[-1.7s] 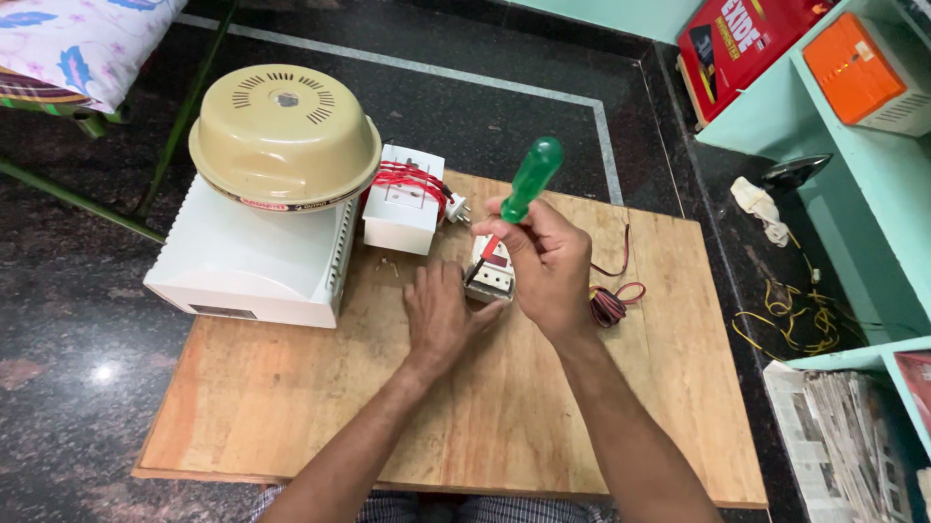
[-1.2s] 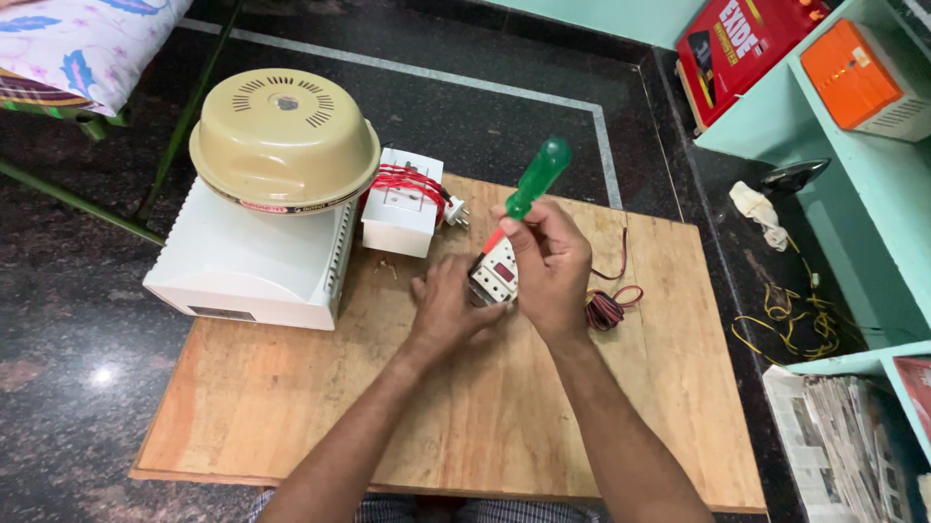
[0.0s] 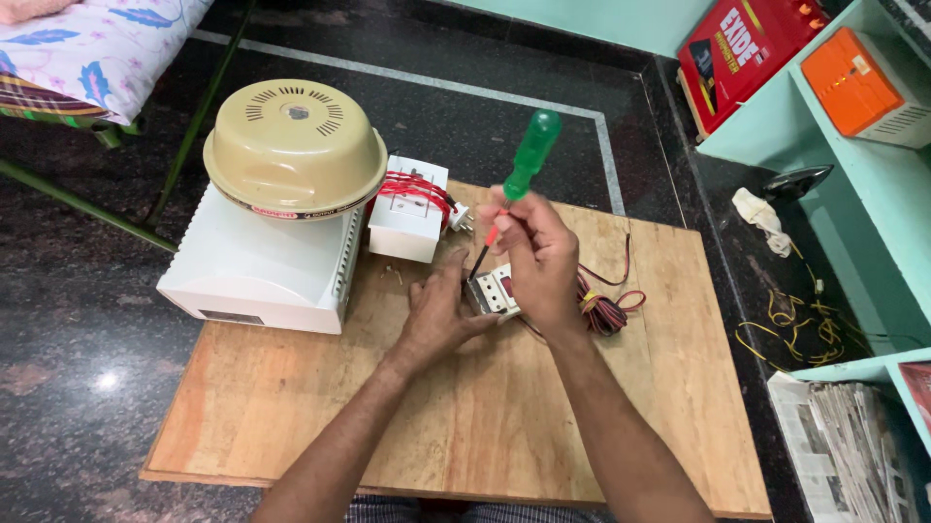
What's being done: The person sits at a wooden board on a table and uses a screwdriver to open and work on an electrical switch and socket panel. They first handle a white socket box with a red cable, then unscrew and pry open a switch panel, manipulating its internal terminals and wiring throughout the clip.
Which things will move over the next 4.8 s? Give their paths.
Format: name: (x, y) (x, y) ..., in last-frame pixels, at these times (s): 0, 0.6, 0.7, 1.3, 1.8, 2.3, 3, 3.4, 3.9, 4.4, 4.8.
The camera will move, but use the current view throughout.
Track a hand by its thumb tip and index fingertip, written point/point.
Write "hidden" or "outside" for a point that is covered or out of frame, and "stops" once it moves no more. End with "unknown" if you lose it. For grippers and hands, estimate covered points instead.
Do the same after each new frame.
green-handled screwdriver: (511, 200) (509, 195) (507, 196) (551, 184) (567, 242) (557, 254) (539, 256) (539, 262) (538, 258) (555, 254) (556, 249)
white switch and socket panel: (500, 291) (500, 291) (500, 291) (500, 291) (500, 291) (500, 291) (502, 281) (502, 279) (498, 271) stops
left hand: (498, 322)/(460, 247) (462, 284)/(471, 268) (461, 285)/(469, 268) (464, 280)/(468, 275) (433, 310)/(433, 286) (488, 333)/(472, 273) (506, 311)/(515, 295) (496, 314)/(508, 302) (496, 310)/(502, 278) (499, 314)/(513, 292) (507, 309)/(512, 296)
right hand: (498, 220)/(494, 198) (499, 218)/(499, 191) (492, 221)/(495, 198) (528, 211)/(532, 190) (546, 262)/(553, 246) (532, 269)/(547, 267) (525, 278)/(518, 263) (528, 282)/(521, 267) (520, 276)/(517, 269) (525, 270)/(529, 257) (523, 267)/(533, 245)

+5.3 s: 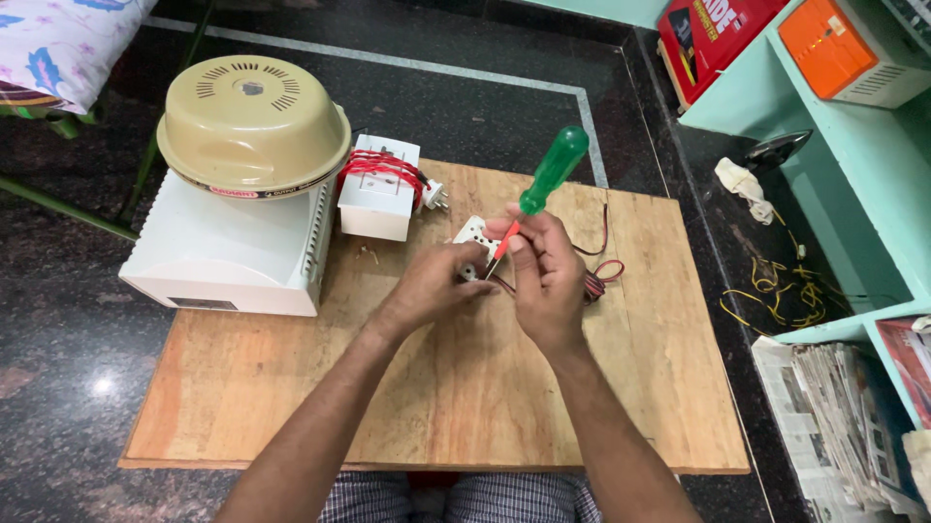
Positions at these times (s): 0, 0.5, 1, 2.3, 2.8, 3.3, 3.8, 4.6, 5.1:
green-handled screwdriver: (525, 212) (529, 220) (522, 225) (567, 234) (515, 255) (513, 255) (518, 255) (558, 242) (581, 246)
white switch and socket panel: (471, 245) (473, 245) (474, 249) (474, 261) (475, 253) (472, 246) (465, 240) (431, 270) (444, 269)
white plastic switch back box: (476, 260) (478, 260) (478, 262) (481, 272) (483, 268) (473, 279) (471, 274) (501, 282) (525, 279)
coiled red and black wire: (594, 285) (594, 285) (594, 285) (594, 285) (594, 285) (594, 285) (594, 285) (580, 271) (572, 274)
left hand: (492, 292)/(478, 275) (492, 287)/(488, 276) (492, 294)/(491, 267) (479, 306)/(444, 245) (471, 288)/(457, 269) (472, 278)/(443, 265) (463, 262)/(458, 257) (410, 265)/(436, 253) (436, 251)/(452, 256)
right hand: (514, 240)/(514, 213) (508, 239)/(509, 221) (504, 243)/(511, 224) (555, 256)/(573, 217) (456, 313)/(502, 258) (452, 321)/(499, 255) (448, 323)/(507, 256) (498, 330)/(545, 246) (517, 326)/(564, 253)

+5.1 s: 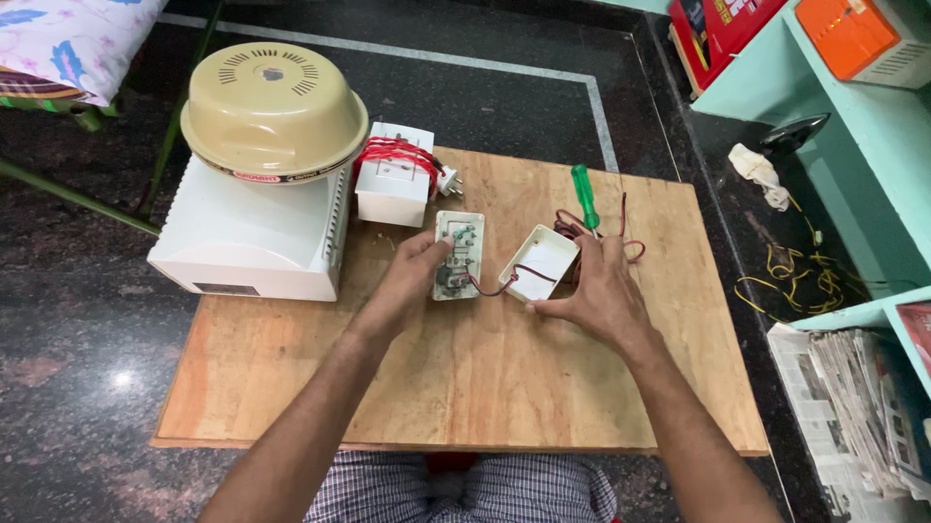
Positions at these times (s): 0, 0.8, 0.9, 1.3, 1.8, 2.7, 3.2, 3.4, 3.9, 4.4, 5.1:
green-handled screwdriver: (595, 231) (659, 243) (681, 234) (691, 260) (624, 290) (637, 215) (576, 179) (563, 181) (562, 186) (564, 190) (554, 202)
white switch and socket panel: (458, 256) (479, 294) stops
white plastic switch back box: (540, 264) (576, 277) stops
coiled red and black wire: (591, 254) (597, 235) stops
left hand: (450, 239)/(465, 244) (461, 285)/(451, 274) (456, 282)/(451, 263) (449, 260)/(436, 277) (441, 281)/(435, 289) (488, 269)/(495, 258) (488, 268)/(495, 258) (476, 274)/(480, 253) (477, 294)/(480, 272) stops
right hand: (532, 312)/(578, 239) (653, 252)/(681, 218) (667, 245)/(685, 214) (732, 214)/(713, 199) (656, 252)/(633, 245) (673, 192)/(655, 185) (578, 151)/(666, 78) (567, 155)/(630, 94) (570, 158)/(622, 115) (574, 167)/(623, 126) (578, 181)/(608, 150)

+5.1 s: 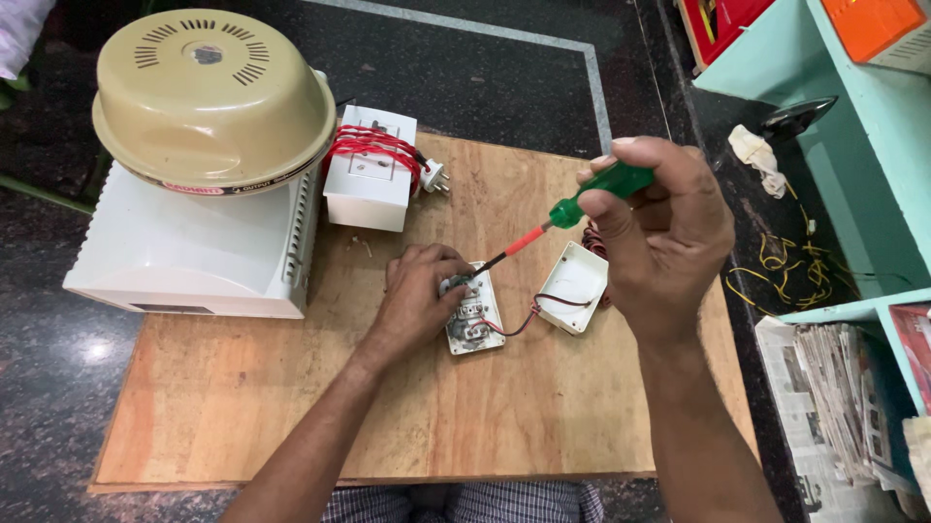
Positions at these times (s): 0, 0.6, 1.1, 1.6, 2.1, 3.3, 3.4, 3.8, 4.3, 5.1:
green-handled screwdriver: (554, 221) (547, 216) (536, 220) (532, 224) (544, 207) (549, 196) (551, 201) (548, 196) (529, 210) (538, 202)
left hand: (466, 294)/(470, 273) (467, 293)/(470, 274) (466, 292)/(469, 273) (466, 292)/(469, 273) (465, 290)/(469, 270) (456, 270)/(462, 262) (451, 273)/(450, 267) (456, 276)/(454, 271) (481, 268)/(486, 250) (462, 278)/(462, 263)
right hand: (583, 198)/(619, 163) (577, 186)/(613, 142) (563, 198)/(601, 147) (577, 194)/(588, 153) (571, 161)/(589, 117) (518, 213)/(518, 191) (514, 221)/(517, 202) (526, 221)/(521, 200) (493, 232)/(520, 224) (502, 222)/(509, 210)

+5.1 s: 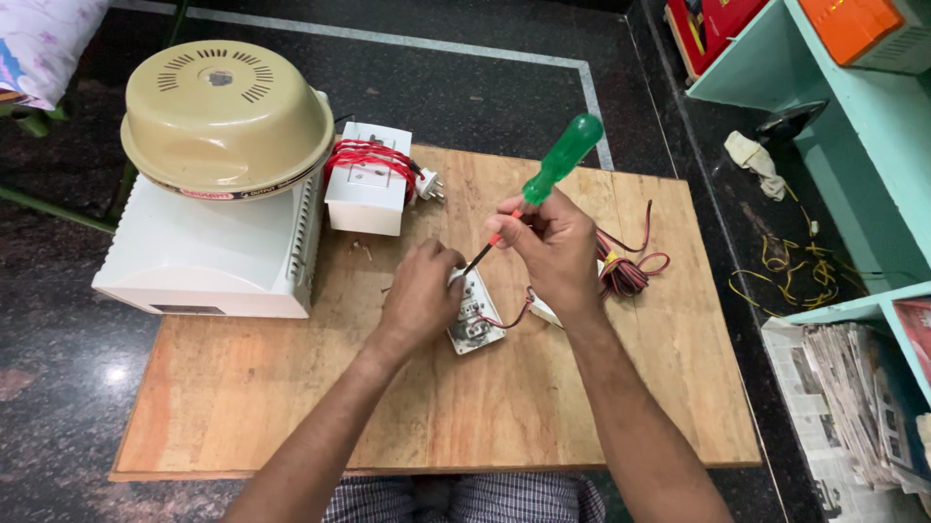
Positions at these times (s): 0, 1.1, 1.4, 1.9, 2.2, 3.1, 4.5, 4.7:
green-handled screwdriver: (527, 202) (522, 220) (531, 213) (588, 147) (506, 210) (476, 237) (466, 234) (467, 236)
right hand: (494, 221)/(500, 210) (496, 237)/(504, 223) (506, 232)/(503, 219) (557, 169)/(553, 171) (516, 245)/(493, 221) (488, 271)/(485, 258) stops

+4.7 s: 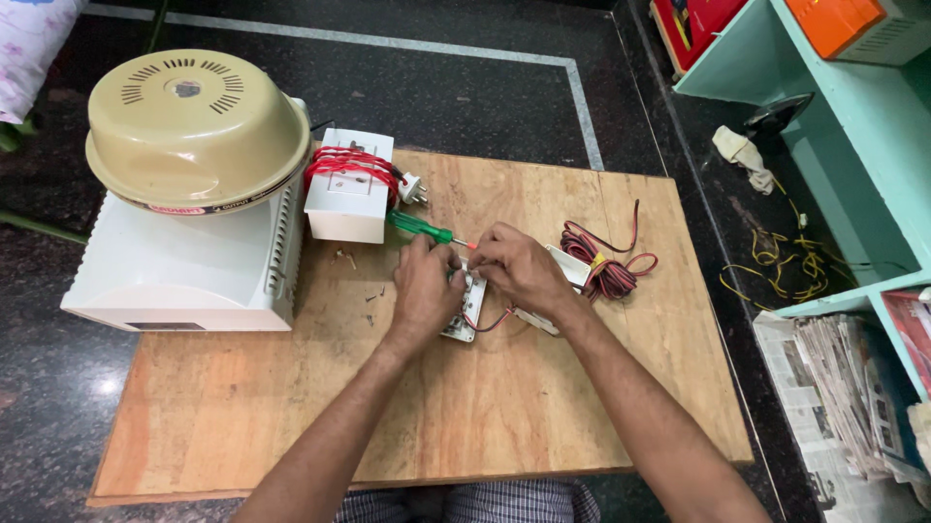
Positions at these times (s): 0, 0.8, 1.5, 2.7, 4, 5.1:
green-handled screwdriver: (455, 241) (559, 139) (539, 179) (544, 181) (533, 190) (541, 199)
left hand: (461, 275)/(455, 264) (457, 273)/(460, 255) (460, 285)/(457, 264) (461, 284)/(455, 269) (497, 256)/(493, 250) (488, 343)/(439, 276)
right hand: (477, 274)/(477, 268) (558, 183)/(564, 151) (516, 207)/(527, 187) (519, 203)/(530, 190) (502, 211)/(523, 217) (582, 148)/(619, 121)

